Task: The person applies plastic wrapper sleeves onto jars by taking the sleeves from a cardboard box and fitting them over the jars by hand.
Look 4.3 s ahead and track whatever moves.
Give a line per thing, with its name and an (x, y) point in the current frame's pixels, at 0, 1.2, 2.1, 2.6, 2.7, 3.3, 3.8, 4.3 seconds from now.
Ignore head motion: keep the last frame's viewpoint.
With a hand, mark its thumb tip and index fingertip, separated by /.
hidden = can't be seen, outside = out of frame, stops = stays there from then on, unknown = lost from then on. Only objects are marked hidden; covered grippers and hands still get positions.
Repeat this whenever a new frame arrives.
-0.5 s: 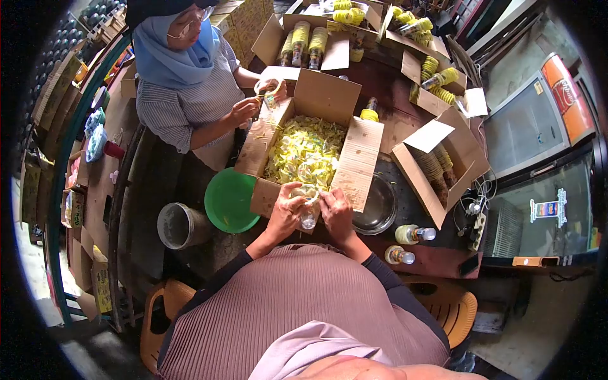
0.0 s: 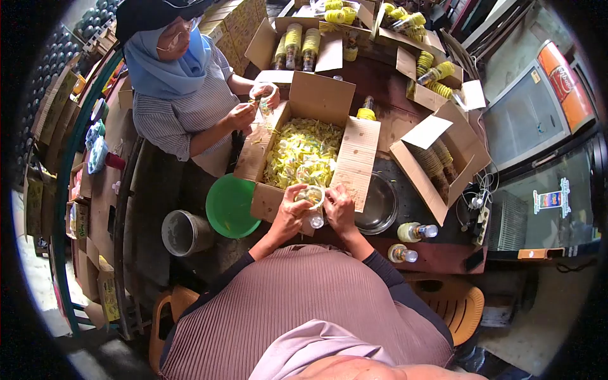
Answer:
clear plastic jar with yellowish wrapper rim: (313, 208) (317, 205) (323, 205) (323, 207) (322, 206) (324, 219) (308, 203) (309, 206)
left hand: (311, 212)/(311, 205) (309, 202)/(307, 199) (310, 203)/(311, 198) (316, 197)/(311, 196) (316, 198)/(310, 198) (317, 208)/(315, 205) (300, 197)/(295, 191) (306, 199)/(305, 196)
right hand: (324, 198)/(325, 193) (325, 201)/(324, 195) (335, 197)/(336, 195) (327, 201)/(327, 195) (327, 202)/(327, 197) (329, 199)/(329, 196) (315, 191)/(314, 186) (319, 193)/(320, 189)

